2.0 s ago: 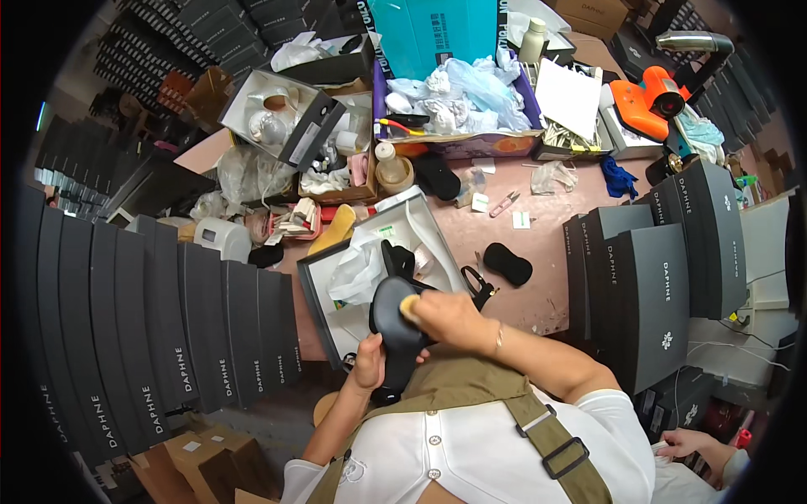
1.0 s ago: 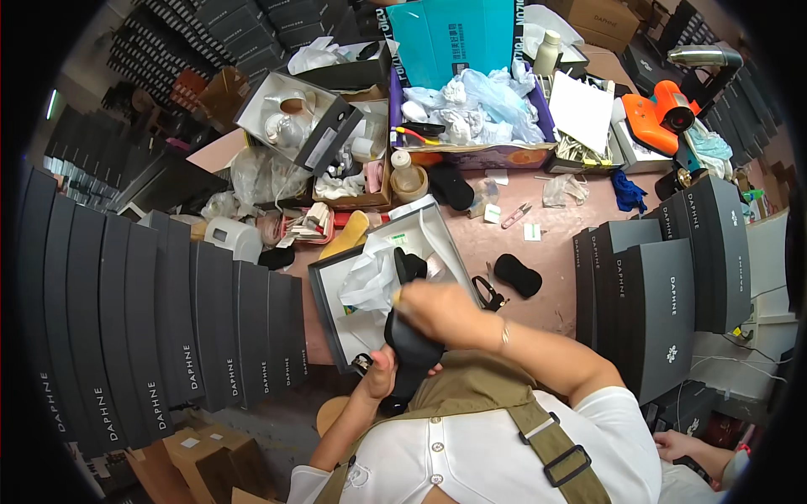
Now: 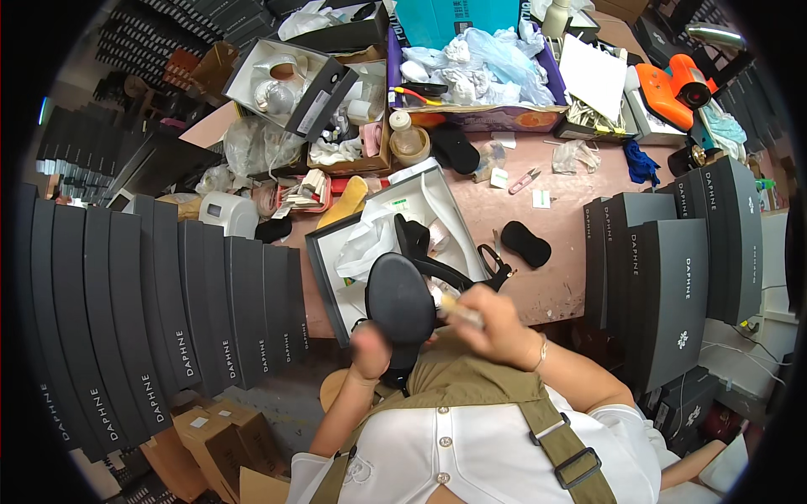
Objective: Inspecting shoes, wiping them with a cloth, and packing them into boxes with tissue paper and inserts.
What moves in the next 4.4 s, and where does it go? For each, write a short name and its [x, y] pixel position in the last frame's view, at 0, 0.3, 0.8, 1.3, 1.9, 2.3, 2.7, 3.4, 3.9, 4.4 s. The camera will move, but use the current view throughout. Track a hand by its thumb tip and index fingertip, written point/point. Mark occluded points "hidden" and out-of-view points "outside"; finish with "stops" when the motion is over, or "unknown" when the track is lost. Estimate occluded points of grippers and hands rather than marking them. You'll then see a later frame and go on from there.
black high-heeled sandal: [401, 312] [400, 312] [402, 318] [409, 313] [404, 313] [406, 307] [422, 323] [407, 282] [407, 303] [389, 297]
small yellowish wiping cloth: [458, 310] [417, 334] [425, 315] [464, 203] [486, 254] [411, 334] hidden hidden [398, 339] [430, 219]
left hand: [348, 341]/[410, 294] [355, 349]/[402, 288] [361, 354]/[415, 297] [351, 342]/[419, 296] [350, 349]/[410, 290] [389, 374]/[421, 303] [416, 375]/[432, 325] [367, 353]/[423, 310] [356, 346]/[418, 302] [333, 324]/[401, 273]
right hand: [451, 320]/[456, 310] [426, 344]/[435, 338] [426, 323]/[439, 317] [455, 206]/[460, 202] [478, 253]/[479, 255] [432, 333]/[430, 323] [401, 293]/[408, 287] [395, 302]/[399, 295] [413, 339]/[418, 335] [424, 220]/[428, 225]

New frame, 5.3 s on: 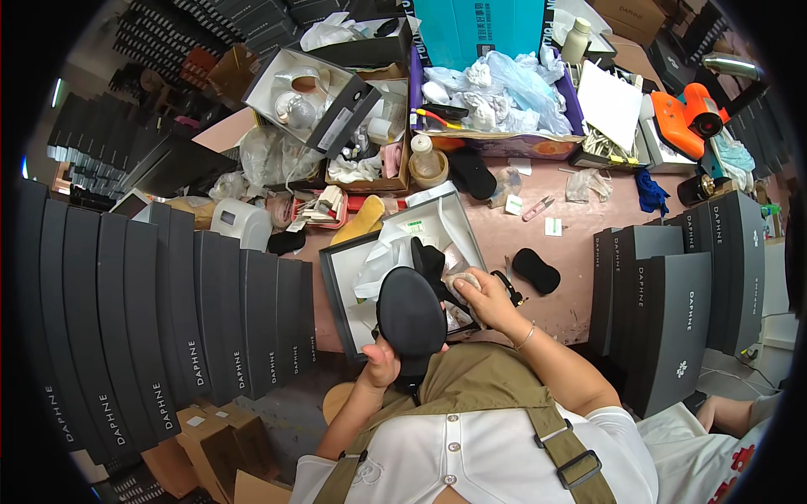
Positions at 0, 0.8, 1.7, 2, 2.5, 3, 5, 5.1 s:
black high-heeled sandal: [411, 324] [411, 323] [411, 320] [412, 319] [407, 309] [404, 301] [398, 282] [398, 281]
small yellowish wiping cloth: [463, 283] [462, 283] [461, 284] [461, 284] [464, 283] [462, 281] [447, 163] [451, 169]
left hand: [358, 353]/[421, 296] [360, 348]/[422, 297] [360, 339]/[426, 300] [360, 336]/[428, 301] [366, 301]/[421, 290] [363, 297]/[407, 276] [363, 258]/[410, 248] [364, 260]/[411, 249]
right hand: [457, 283]/[454, 285] [456, 284]/[454, 286] [455, 285]/[454, 286] [456, 284]/[454, 285] [458, 282]/[457, 285] [458, 279]/[455, 283] [434, 143]/[440, 132] [438, 149]/[443, 142]

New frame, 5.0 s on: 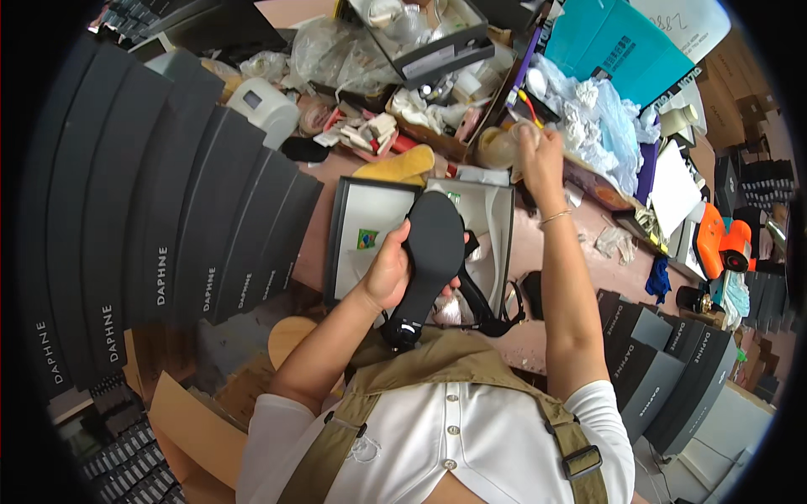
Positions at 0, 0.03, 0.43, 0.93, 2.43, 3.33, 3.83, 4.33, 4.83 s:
black high-heeled sandal: [431, 258] [431, 257] [443, 281] [448, 311] [449, 315] [451, 300] [452, 296] [454, 291] [446, 306]
small yellowish wiping cloth: [521, 157] [522, 166] [491, 281] [466, 298] [485, 258] hidden hidden hidden [444, 331]
left hand: [406, 218]/[457, 227] [406, 219]/[457, 229] [418, 240]/[468, 260] [452, 339]/[471, 315] [424, 314]/[459, 305] [394, 325]/[448, 305] [397, 312]/[454, 302] [390, 308]/[448, 294] [392, 301]/[454, 297]
right hand: [521, 132]/[528, 124] [524, 141]/[527, 135] [487, 288]/[494, 270] [468, 305]/[473, 299] [455, 338]/[465, 336] [426, 328]/[435, 323] [448, 295]/[450, 292] [434, 305]/[444, 301] [443, 330]/[460, 327]

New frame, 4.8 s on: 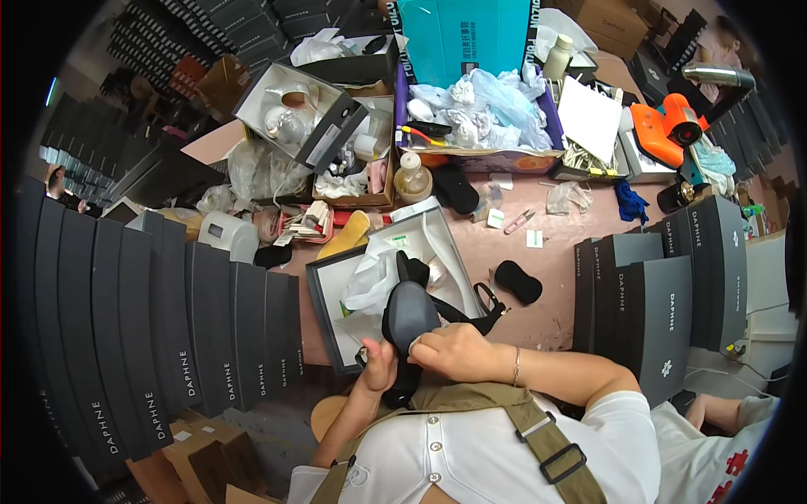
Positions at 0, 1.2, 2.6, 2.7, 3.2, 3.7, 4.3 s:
black high-heeled sandal: [409, 325] [367, 306] [334, 308] stops
black high-heeled sandal: [444, 307] [425, 294] [399, 329] [400, 328] [397, 336] [406, 334] [412, 321]
small yellowish wiping cloth: [415, 345] hidden [469, 310] [433, 328] [421, 319] [483, 281] [410, 343]
left hand: [358, 337]/[423, 317] [322, 299]/[375, 277] [366, 312]/[399, 288] [369, 314]/[400, 288] [370, 324]/[399, 298] [373, 327]/[403, 289] [377, 301]/[414, 288]
right hand: [413, 345]/[427, 337] [445, 319]/[460, 307] [466, 316]/[467, 305] [439, 337]/[445, 325] [417, 325]/[427, 316] [469, 277]/[475, 276] [418, 341]/[427, 332]

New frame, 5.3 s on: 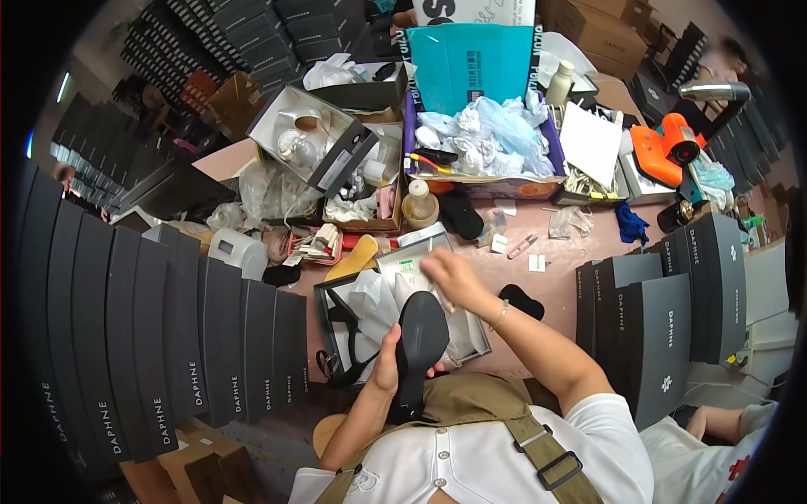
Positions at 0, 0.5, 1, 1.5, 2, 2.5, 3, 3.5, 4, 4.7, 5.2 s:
black high-heeled sandal: [420, 345] [401, 310] [400, 313] [404, 317] [402, 319] [424, 344] [420, 355] [418, 352] [420, 348] [409, 326] [409, 350]
small yellowish wiping cloth: [429, 263] [419, 183] [445, 181] [495, 222] [469, 252] [428, 298] hidden hidden hidden hidden hidden
clear plastic bottle with white cap: [420, 203] [414, 199] [426, 196] [459, 195] [419, 200] stops
left hand: [388, 317]/[434, 324] [364, 288]/[420, 280] [364, 291]/[418, 287] [371, 294]/[419, 296] [371, 298]/[419, 300] [396, 319]/[438, 330] [384, 327]/[434, 340] [382, 331]/[431, 345] [390, 332]/[435, 343] [365, 333]/[419, 344] [364, 331]/[416, 321]
right hand: [423, 261]/[431, 262] [421, 195]/[418, 177] [444, 190]/[446, 169] [504, 202]/[506, 199] [425, 193]/[425, 179] [430, 325]/[432, 319] [406, 341]/[420, 339] [409, 345]/[421, 341] [431, 323]/[443, 318] [395, 360]/[385, 343] [415, 380]/[423, 373]

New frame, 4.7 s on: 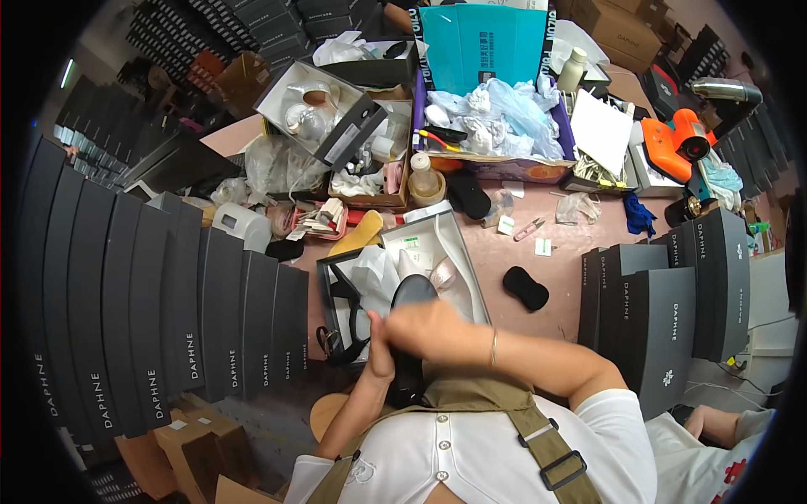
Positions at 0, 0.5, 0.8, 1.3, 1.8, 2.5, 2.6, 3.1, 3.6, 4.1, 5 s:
black high-heeled sandal: [411, 302] [410, 327] [407, 330] [410, 332] [409, 325] [413, 334] [412, 310] [405, 332] [414, 330] [404, 302] [432, 290]
small yellowish wiping cloth: hidden hidden [430, 307] hidden hidden hidden hidden hidden hidden [440, 346] [454, 353]
left hand: [366, 308]/[420, 321] [365, 305]/[418, 298] [368, 311]/[426, 317] [371, 315]/[433, 321] [369, 313]/[429, 311] [363, 307]/[426, 311] [357, 310]/[413, 309] [355, 304]/[424, 302] [353, 312]/[431, 309] [349, 291]/[421, 281] [352, 310]/[341, 303]
right hand: [396, 336]/[387, 318] [415, 358]/[424, 350] [430, 309]/[443, 305] [431, 319]/[443, 313] [414, 348]/[423, 340] [395, 296]/[404, 288] [393, 335]/[403, 325] [422, 347]/[428, 335] [456, 259]/[464, 256] [430, 355]/[420, 338] [426, 339]/[428, 329]

